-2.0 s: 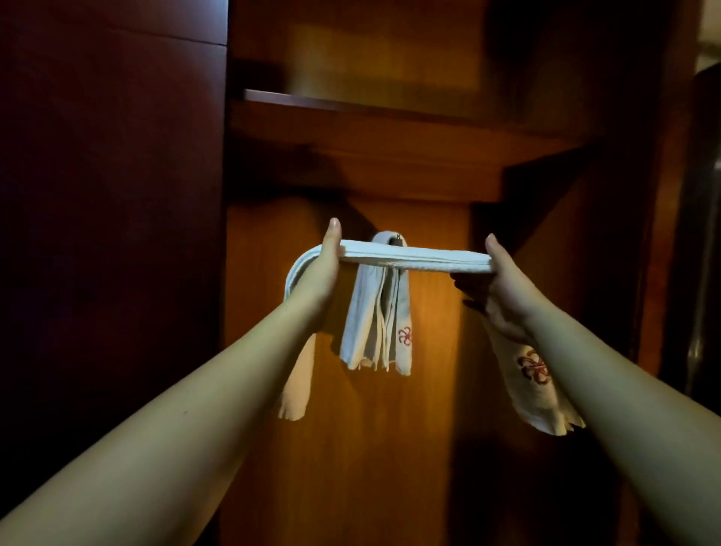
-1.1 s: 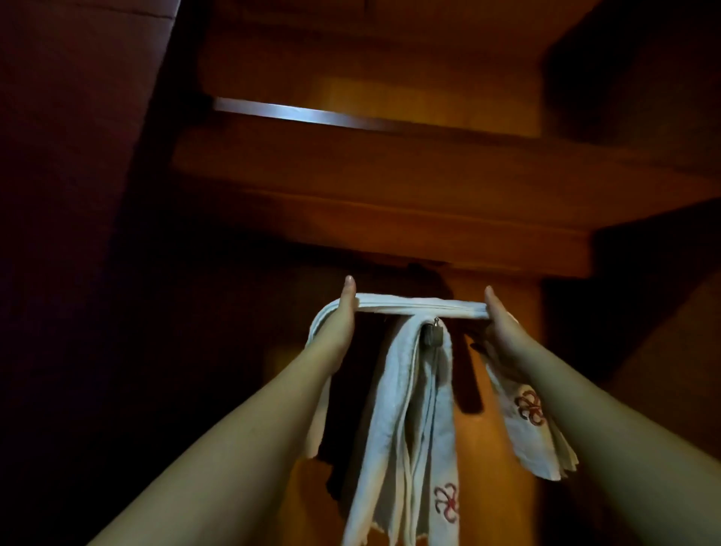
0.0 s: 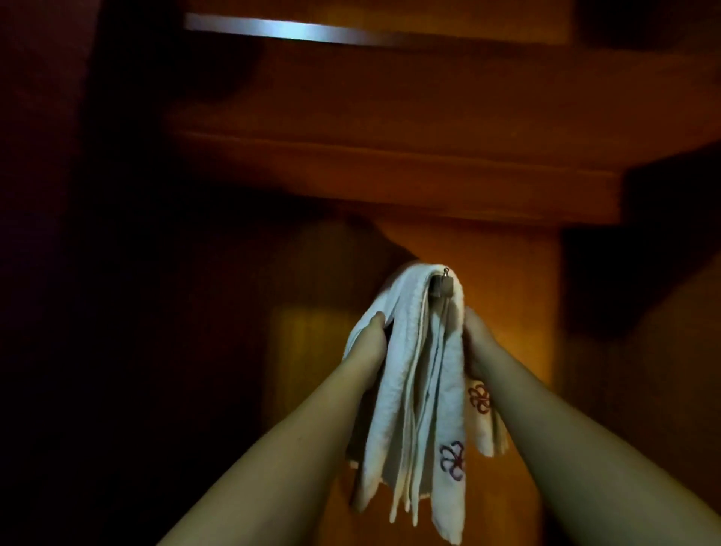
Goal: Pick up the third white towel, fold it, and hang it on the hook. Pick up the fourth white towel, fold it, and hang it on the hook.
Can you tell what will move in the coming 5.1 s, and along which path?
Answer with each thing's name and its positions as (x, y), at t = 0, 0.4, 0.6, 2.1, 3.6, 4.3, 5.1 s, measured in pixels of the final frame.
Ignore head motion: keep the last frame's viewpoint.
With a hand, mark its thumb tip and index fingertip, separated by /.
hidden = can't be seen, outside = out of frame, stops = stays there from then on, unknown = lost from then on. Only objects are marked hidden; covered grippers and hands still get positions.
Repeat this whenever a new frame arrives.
white towel with red flower: (389, 295) (378, 321) (365, 357) stops
left hand: (387, 316)/(402, 338) (367, 367)/(386, 397) (341, 414)/(361, 441) unknown
right hand: (449, 307)/(436, 324) (470, 363)/(452, 386) (489, 422)/(468, 454) unknown

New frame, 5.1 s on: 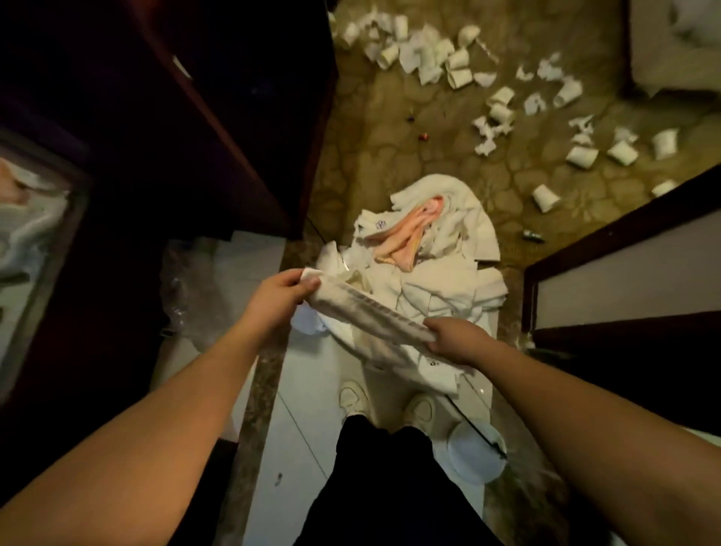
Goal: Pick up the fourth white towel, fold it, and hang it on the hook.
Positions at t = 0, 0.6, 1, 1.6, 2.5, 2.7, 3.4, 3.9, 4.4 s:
white towel with purple flower: (366, 321) (255, 373) outside hidden hidden hidden hidden hidden hidden
left hand: (317, 283)/(324, 280) outside unknown
right hand: (422, 343)/(424, 333) (441, 224)/(446, 203) unknown

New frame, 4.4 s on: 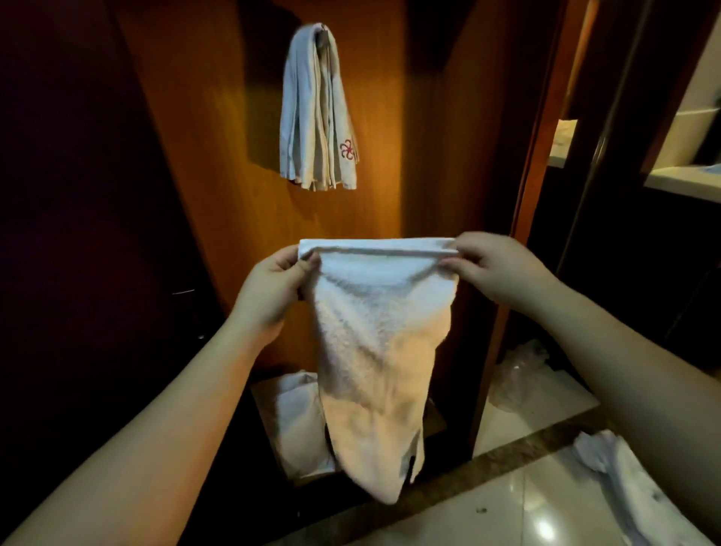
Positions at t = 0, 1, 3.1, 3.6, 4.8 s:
white towel with purple flower: (377, 355) (405, 381) (408, 399) (430, 391) (399, 363)
left hand: (320, 252)/(328, 249) (331, 261)/(345, 259) (376, 289)/(380, 280) (398, 308)/(369, 310) (382, 272)/(383, 274)
right hand: (439, 260)/(448, 268) (469, 239)/(467, 250) (402, 311)/(409, 304) (423, 290)/(434, 258) (432, 325)/(400, 344)

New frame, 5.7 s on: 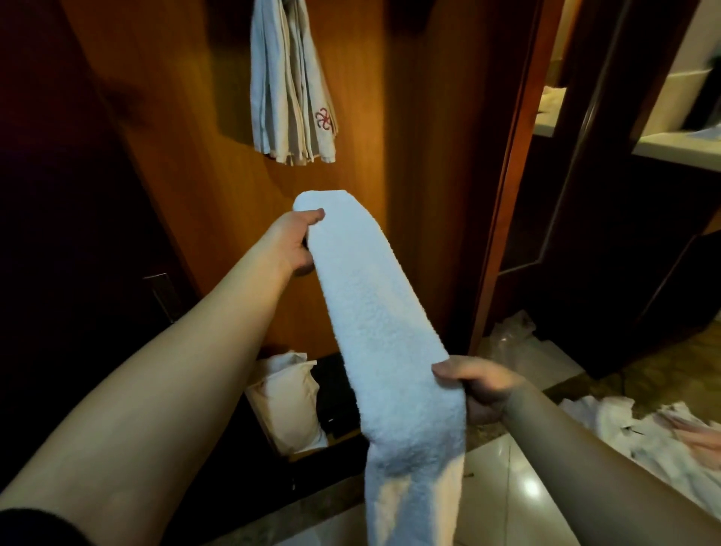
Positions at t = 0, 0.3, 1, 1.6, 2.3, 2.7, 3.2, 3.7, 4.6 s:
white towel with purple flower: (389, 343) (391, 348) (405, 213) (440, 197) (419, 236) (418, 255) (424, 259) (422, 221) (432, 136)
left hand: (332, 219)/(314, 227) (332, 230)/(317, 239) (396, 309)/(373, 279) (319, 313)/(319, 303) (249, 302)/(245, 280) (252, 306)/(251, 293) (276, 338)/(262, 334) (324, 380)/(319, 359) (442, 176)/(421, 169)
right hand: (443, 387)/(398, 380) (429, 390)/(392, 386) (401, 199)/(400, 217) (467, 161)/(464, 179) (493, 190)/(491, 199) (495, 222)/(488, 220) (493, 226)/(477, 227) (466, 195)/(451, 202) (452, 106)/(435, 132)

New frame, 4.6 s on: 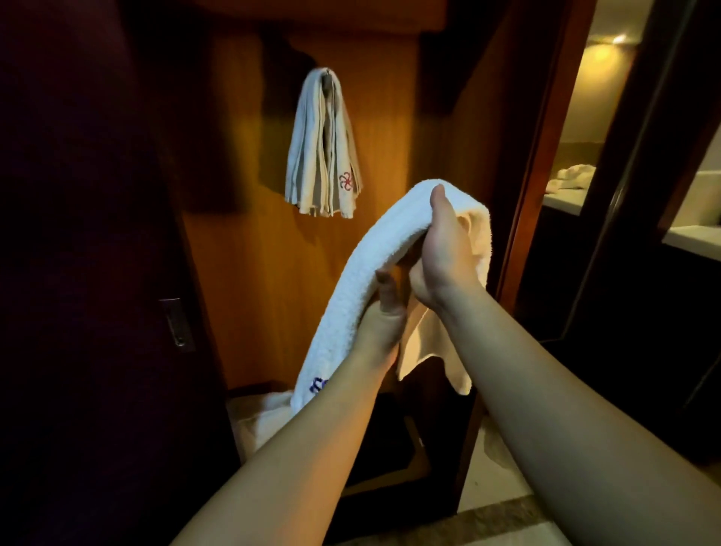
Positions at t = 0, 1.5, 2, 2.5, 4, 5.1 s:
white towel with purple flower: (406, 216) (314, 74) (318, 55) (315, 61) (292, 115) (295, 167)
left hand: (392, 256)/(393, 243) (254, 56)/(287, 76) (267, 32)/(292, 51) (270, 45)/(286, 59) (290, 150)/(307, 163) (389, 351)/(387, 339)
right hand: (428, 193)/(420, 210) (371, 50)/(377, 77) (363, 30)/(363, 56) (359, 43)/(344, 65) (354, 150)/(348, 167) (439, 371)/(447, 357)

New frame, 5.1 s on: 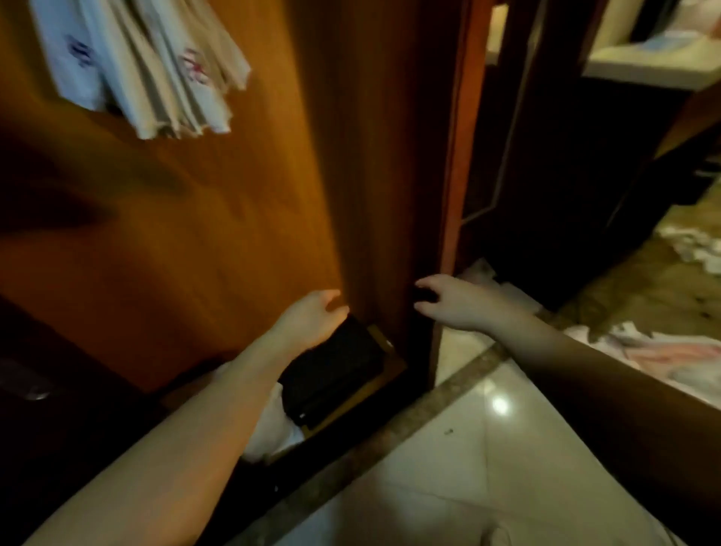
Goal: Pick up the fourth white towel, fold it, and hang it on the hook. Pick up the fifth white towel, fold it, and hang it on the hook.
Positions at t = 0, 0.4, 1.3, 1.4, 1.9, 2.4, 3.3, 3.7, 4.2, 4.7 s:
white towel with red flower: hidden (583, 376) (583, 376) (583, 376) (583, 376) (587, 379) (694, 352) outside outside (668, 252)
left hand: (347, 304)/(339, 286) (533, 350)/(514, 332) (665, 344)/(650, 344) (656, 342)/(642, 343) (623, 379)/(612, 380) (617, 409)/(609, 411) (711, 342)/(700, 337) outside outside (660, 190)/(627, 187)
right hand: (413, 305)/(415, 282) (599, 383)/(596, 359) outside outside (672, 430)/(671, 439) (630, 435)/(629, 440) (720, 365)/(719, 370) outside outside outside

